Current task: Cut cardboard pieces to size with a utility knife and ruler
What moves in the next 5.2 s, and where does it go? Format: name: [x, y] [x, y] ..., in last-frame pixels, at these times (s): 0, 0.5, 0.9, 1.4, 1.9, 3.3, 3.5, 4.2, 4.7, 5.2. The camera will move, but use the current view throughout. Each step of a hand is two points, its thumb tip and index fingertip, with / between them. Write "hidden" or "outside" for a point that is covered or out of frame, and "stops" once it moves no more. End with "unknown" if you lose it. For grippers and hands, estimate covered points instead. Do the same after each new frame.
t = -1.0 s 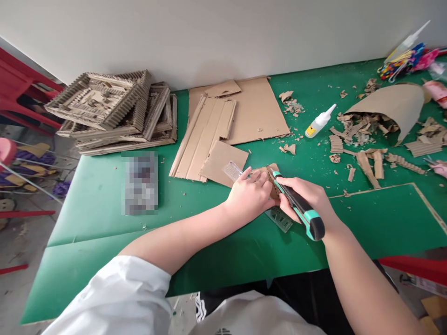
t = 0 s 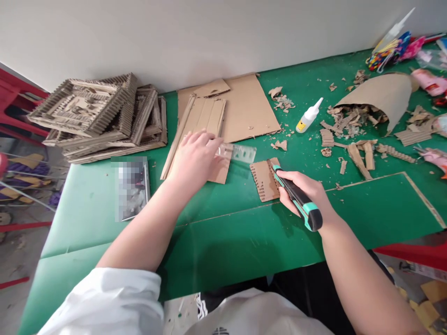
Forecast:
black and teal utility knife: [297, 197] [295, 197] [299, 200] [300, 207] [302, 221] hidden [328, 226] stops
left hand: [223, 157]/[226, 142] [271, 206]/[269, 179] [271, 201]/[269, 180] [270, 200]/[269, 180] [270, 199]/[269, 181] [166, 227]/[130, 205] [153, 228]/[105, 209] [152, 228]/[118, 205] [146, 228]/[110, 209] [145, 228]/[119, 209]
right hand: [282, 189]/[276, 176] [282, 190]/[275, 177] [285, 192]/[277, 180] [289, 198]/[279, 187] [290, 204]/[280, 198] unknown

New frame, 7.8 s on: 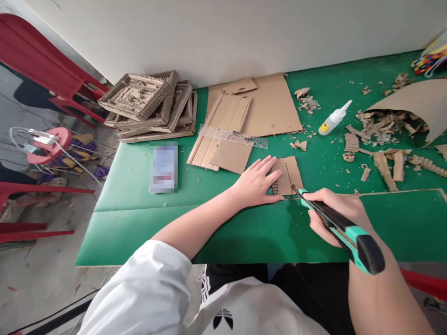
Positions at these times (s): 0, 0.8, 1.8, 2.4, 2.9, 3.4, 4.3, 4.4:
black and teal utility knife: [337, 226] [335, 232] [350, 221] [351, 227] [342, 227] [318, 209] [302, 202] [302, 202]
small scored cardboard piece: [285, 176] [285, 176] [285, 176] [283, 167] [278, 164] [271, 159] stops
left hand: [284, 200]/[282, 173] [282, 196]/[280, 173] [286, 199]/[285, 169] [288, 187]/[275, 162] [275, 170]/[281, 158] [270, 163]/[274, 156] stops
right hand: [313, 210]/[306, 202] [313, 217]/[305, 208] [321, 208]/[312, 201] [324, 210]/[322, 193] [317, 210]/[323, 192] [300, 198]/[306, 182] [289, 197]/[293, 180] [289, 196]/[292, 180]

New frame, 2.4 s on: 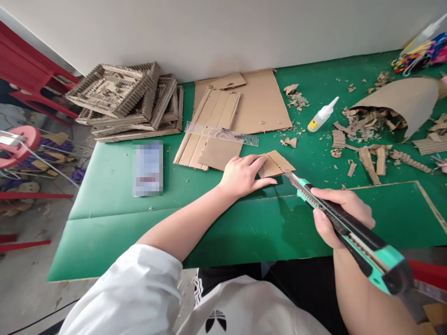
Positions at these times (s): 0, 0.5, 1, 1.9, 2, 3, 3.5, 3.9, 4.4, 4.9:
black and teal utility knife: [339, 223] [331, 224] [308, 208] [292, 201] [292, 200] [324, 182] [314, 192] [300, 199] [307, 194] [322, 181]
small scored cardboard piece: [273, 165] [269, 161] [261, 157] [263, 158] [264, 159] [275, 175] [269, 174] [266, 174] [265, 171] [276, 167]
left hand: [278, 185]/[265, 160] [265, 168]/[271, 156] [260, 161]/[264, 154] [261, 161]/[265, 155] [261, 162]/[265, 155] [276, 176]/[277, 169] [273, 171]/[268, 166] [266, 169]/[272, 165] [272, 172]/[270, 159] [270, 175]/[264, 157]
right hand: [313, 207]/[311, 191] [307, 207]/[312, 190] [290, 197]/[295, 181] [279, 195]/[283, 179] [279, 194]/[282, 178] [294, 183]/[320, 167] [286, 189]/[308, 177] [280, 194]/[285, 185] [282, 191]/[300, 174] [289, 182]/[318, 162]

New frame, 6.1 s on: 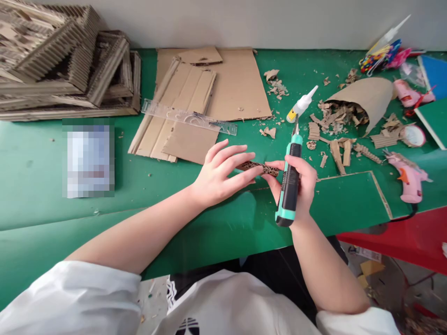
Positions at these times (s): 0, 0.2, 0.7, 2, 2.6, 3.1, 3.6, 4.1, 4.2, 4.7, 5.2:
black and teal utility knife: [291, 178] [288, 180] [288, 182] [286, 182] [285, 182] [307, 176] [302, 176] [305, 174] [305, 174] [306, 172] [311, 157]
small scored cardboard piece: [257, 168] [255, 171] [256, 172] [253, 171] [253, 171] [254, 165] [259, 163] [264, 165] [264, 165] [261, 164] [235, 159]
left hand: [251, 179]/[260, 171] [248, 174]/[261, 170] [248, 176]/[262, 172] [247, 171]/[261, 167] [246, 172]/[263, 169] [244, 169]/[254, 156] [254, 175]/[251, 155] [252, 171]/[255, 161] [251, 170]/[256, 161] [249, 165]/[252, 160] [226, 161]/[236, 156]
right hand: [265, 177]/[285, 158] [262, 179]/[282, 161] [263, 180]/[280, 161] [266, 179]/[274, 167] [269, 180]/[277, 167] [282, 171]/[308, 158] [270, 181]/[299, 153] [278, 171]/[301, 151] [279, 169]/[302, 150] [284, 168]/[306, 148] [298, 157]/[313, 139]

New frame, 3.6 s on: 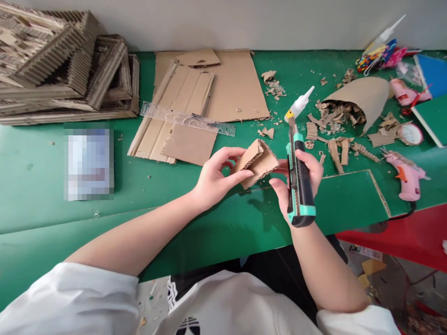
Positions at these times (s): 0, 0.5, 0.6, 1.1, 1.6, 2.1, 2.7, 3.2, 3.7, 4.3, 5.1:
black and teal utility knife: [299, 176] [301, 174] [301, 173] [303, 171] [309, 157] [280, 161] [284, 155] hidden hidden [328, 159] [328, 159]
small scored cardboard piece: [256, 164] [262, 166] [261, 166] [259, 164] [232, 160] [230, 160] [233, 155] [288, 147] [299, 153] [292, 173] [284, 184]
left hand: [252, 175]/[249, 156] [250, 171]/[253, 161] [249, 170]/[254, 162] [246, 166]/[250, 161] [224, 162]/[234, 157] [227, 165]/[236, 157] [237, 158]/[238, 152] [275, 154]/[269, 146] [283, 160]/[286, 148] [279, 173]/[280, 173] [277, 184]/[266, 194]
right hand: [268, 181]/[295, 153] [275, 171]/[298, 151] [277, 169]/[298, 150] [281, 168]/[302, 148] [296, 157]/[310, 139] [276, 166]/[283, 153] [280, 160]/[290, 150] [295, 136]/[284, 121] [314, 149]/[303, 142] [294, 173]/[291, 166] [293, 181]/[283, 185]

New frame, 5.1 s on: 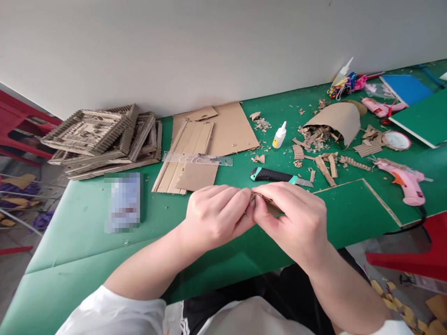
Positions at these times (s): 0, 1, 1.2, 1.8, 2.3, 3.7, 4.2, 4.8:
small scored cardboard piece: [256, 199] [250, 197] [249, 192] [254, 198] [257, 194] [261, 196] stops
left hand: [252, 200]/[246, 208] [245, 195]/[241, 209] [239, 192]/[243, 196] [249, 197]/[247, 202] [247, 193]/[249, 197] [256, 196]/[251, 202] [249, 190]/[254, 189] [251, 188]/[254, 190]
right hand: [260, 197]/[253, 200] [256, 194]/[249, 196] [255, 193]/[248, 185] [258, 195]/[251, 194] [259, 193]/[253, 188] [257, 186]/[254, 192] [256, 185]/[257, 179] [257, 182]/[258, 185]

